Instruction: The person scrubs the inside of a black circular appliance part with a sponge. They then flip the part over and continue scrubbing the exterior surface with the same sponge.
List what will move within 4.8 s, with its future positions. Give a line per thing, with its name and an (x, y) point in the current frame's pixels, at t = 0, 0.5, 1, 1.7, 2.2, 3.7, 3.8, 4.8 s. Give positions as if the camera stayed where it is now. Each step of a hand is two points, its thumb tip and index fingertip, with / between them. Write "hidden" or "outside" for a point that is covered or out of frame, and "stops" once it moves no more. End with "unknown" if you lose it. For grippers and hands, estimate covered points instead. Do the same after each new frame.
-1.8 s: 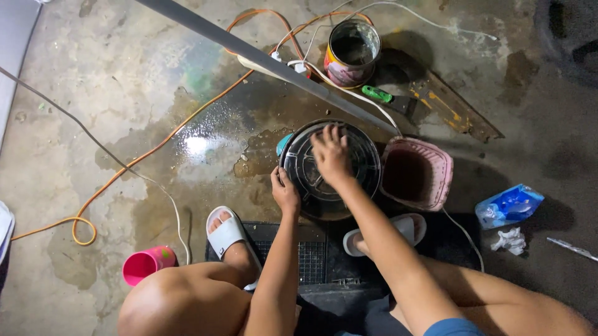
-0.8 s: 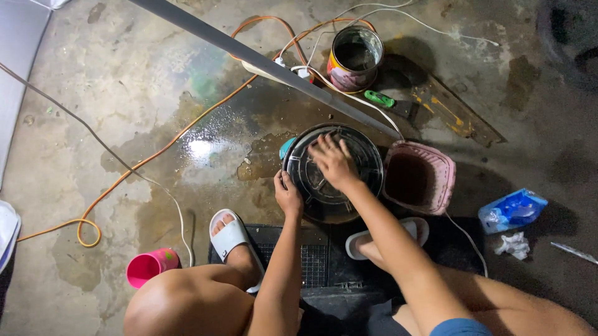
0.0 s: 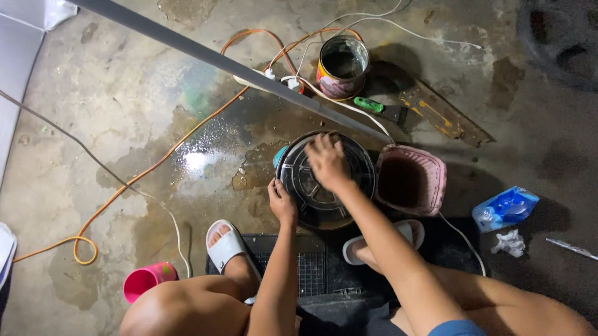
thin reddish-brown scouring sponge: (318, 145) (297, 165) (321, 141) (313, 149) hidden (369, 164) (365, 156) (332, 139)
right hand: (308, 159)/(305, 147) (297, 185)/(287, 173) (309, 159)/(307, 140) (301, 166)/(299, 150) (297, 162)/(303, 140) (324, 170)/(355, 153) (319, 165)/(349, 145) (312, 160)/(319, 139)

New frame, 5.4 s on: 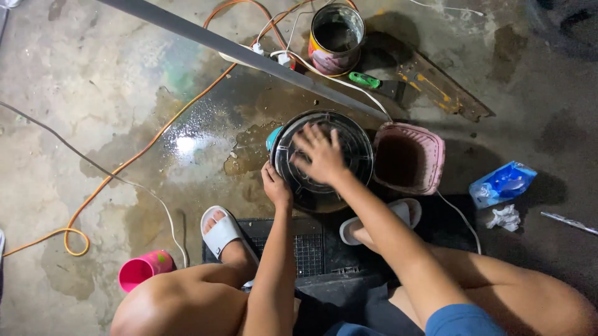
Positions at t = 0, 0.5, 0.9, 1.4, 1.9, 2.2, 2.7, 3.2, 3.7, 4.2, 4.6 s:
thin reddish-brown scouring sponge: (316, 123) (305, 126) (298, 128) (340, 115) (331, 112) (299, 120) (364, 129) (328, 110) (366, 166) (349, 192) (362, 177)
right hand: (292, 157)/(296, 134) (282, 156)/(288, 136) (279, 156)/(283, 138) (313, 131)/(334, 113) (291, 135)/(310, 112) (280, 156)/(285, 128) (320, 135)/(354, 132) (290, 139)/(307, 115) (353, 177)/(369, 170) (347, 205)/(359, 196) (358, 185)/(370, 173)

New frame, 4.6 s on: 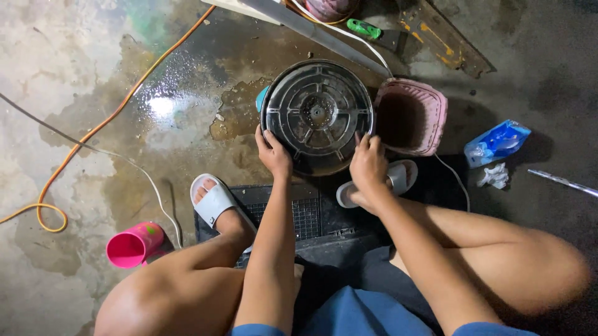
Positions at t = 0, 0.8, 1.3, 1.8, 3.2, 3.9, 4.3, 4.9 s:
thin reddish-brown scouring sponge: (360, 140) (332, 172) (300, 174) (283, 150) (285, 158) (370, 141) (402, 128) (402, 133)
left hand: (266, 130)/(260, 122) (265, 132)/(263, 124) (262, 135)/(269, 123) (265, 134)/(270, 121) (268, 135)/(264, 128) (271, 130)/(261, 130) (262, 119)/(257, 127) (277, 97)/(263, 95)
right hand: (356, 149)/(368, 136) (341, 183)/(343, 175) (304, 180)/(306, 181) (283, 155)/(282, 155) (290, 162)/(285, 161) (371, 135)/(366, 133) (397, 120)/(399, 119) (402, 118)/(406, 118)

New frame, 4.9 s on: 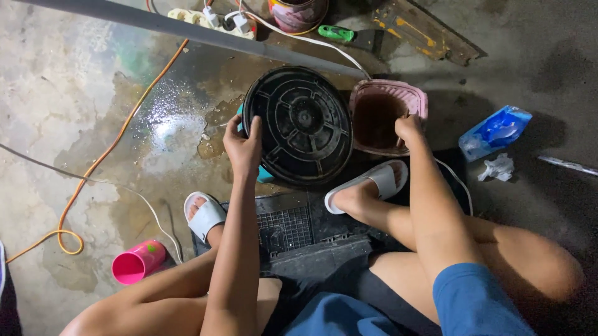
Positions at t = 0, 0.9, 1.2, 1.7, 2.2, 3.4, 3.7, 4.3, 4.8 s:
black round metal appliance plate: (298, 125) (329, 104) (340, 103) (340, 106) (342, 108) (338, 114) (343, 95) (302, 70) (289, 82)
thin reddish-brown scouring sponge: (402, 135) hidden hidden (370, 102) hidden hidden hidden (360, 111) hidden
left hand: (255, 116)/(244, 115) (313, 93)/(302, 70) (333, 92)/(325, 70) (332, 94)/(324, 73) (330, 96)/(326, 74) (329, 97)/(320, 77) (328, 96)/(319, 71) (279, 99)/(266, 71) (289, 140)/(303, 128)
right hand: (399, 120)/(405, 120) (403, 120)/(398, 126) (399, 122)/(399, 127) (358, 87)/(358, 88) (384, 86)/(378, 88) (381, 128)/(385, 132) (367, 103)/(362, 104) (351, 87)/(346, 91) (340, 88)/(330, 92)

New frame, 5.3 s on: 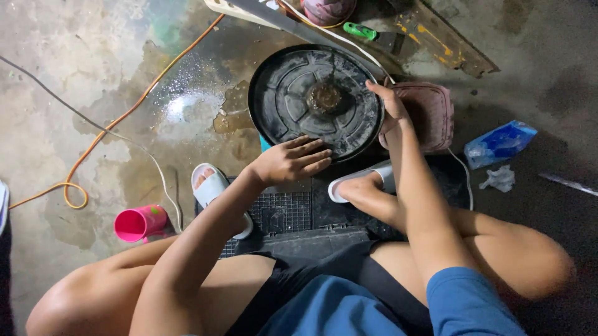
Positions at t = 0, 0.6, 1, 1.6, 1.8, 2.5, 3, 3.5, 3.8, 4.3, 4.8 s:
black round metal appliance plate: (316, 103) (301, 109) (299, 109) (301, 110) (301, 112) (301, 114) (299, 112) (294, 109) (292, 110) (299, 113) (299, 114)
thin reddish-brown scouring sponge: hidden (371, 97) (367, 100) (367, 100) (367, 104) (372, 97) (376, 92) (277, 138) (278, 139) (268, 134) (273, 137)
left hand: (318, 166)/(330, 159) (287, 163)/(289, 161) (283, 163)/(284, 161) (286, 165)/(288, 163) (286, 165)/(288, 164) (276, 155)/(272, 142) (260, 121)/(239, 106) (250, 119)/(241, 106) (244, 119)/(240, 105) (248, 119)/(244, 107) (246, 119)/(245, 107)
right hand: (371, 84)/(357, 88) (345, 101)/(348, 97) (336, 113)/(344, 107) (338, 117)/(348, 109) (347, 120)/(358, 115) (409, 131)/(414, 127) (366, 107)/(369, 96) (280, 154)/(279, 136) (268, 164)/(273, 136) (260, 172)/(266, 135) (262, 174)/(268, 138)

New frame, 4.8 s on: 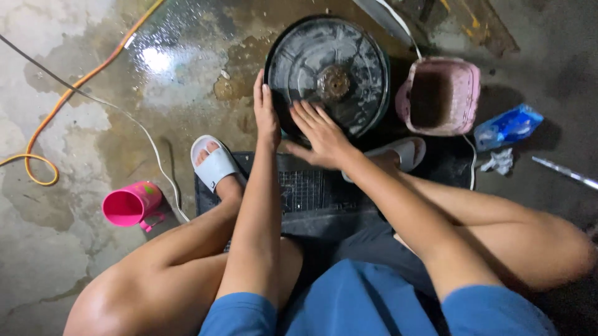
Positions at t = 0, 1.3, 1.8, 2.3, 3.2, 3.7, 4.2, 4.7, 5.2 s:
black round metal appliance plate: (326, 81) (327, 83) (329, 83) (331, 82) (331, 86) (331, 86) (334, 93) stops
thin reddish-brown scouring sponge: (299, 107) (299, 47) (281, 67) (299, 51) (294, 49) (309, 55) (326, 80) (298, 50) (345, 63)
left hand: (264, 85)/(261, 69) (257, 88)/(263, 72) (270, 84)/(267, 69) (276, 85)/(265, 70) (279, 85)/(269, 70) (279, 85)/(269, 71) (281, 86)/(272, 72) stops
right hand: (287, 150)/(292, 108) (275, 84)/(292, 50) (278, 101)/(287, 64) (288, 80)/(296, 52) (289, 79)/(292, 56) (298, 81)/(300, 63) (320, 95)/(325, 84) (292, 77)/(298, 57) (332, 80)/(338, 60)

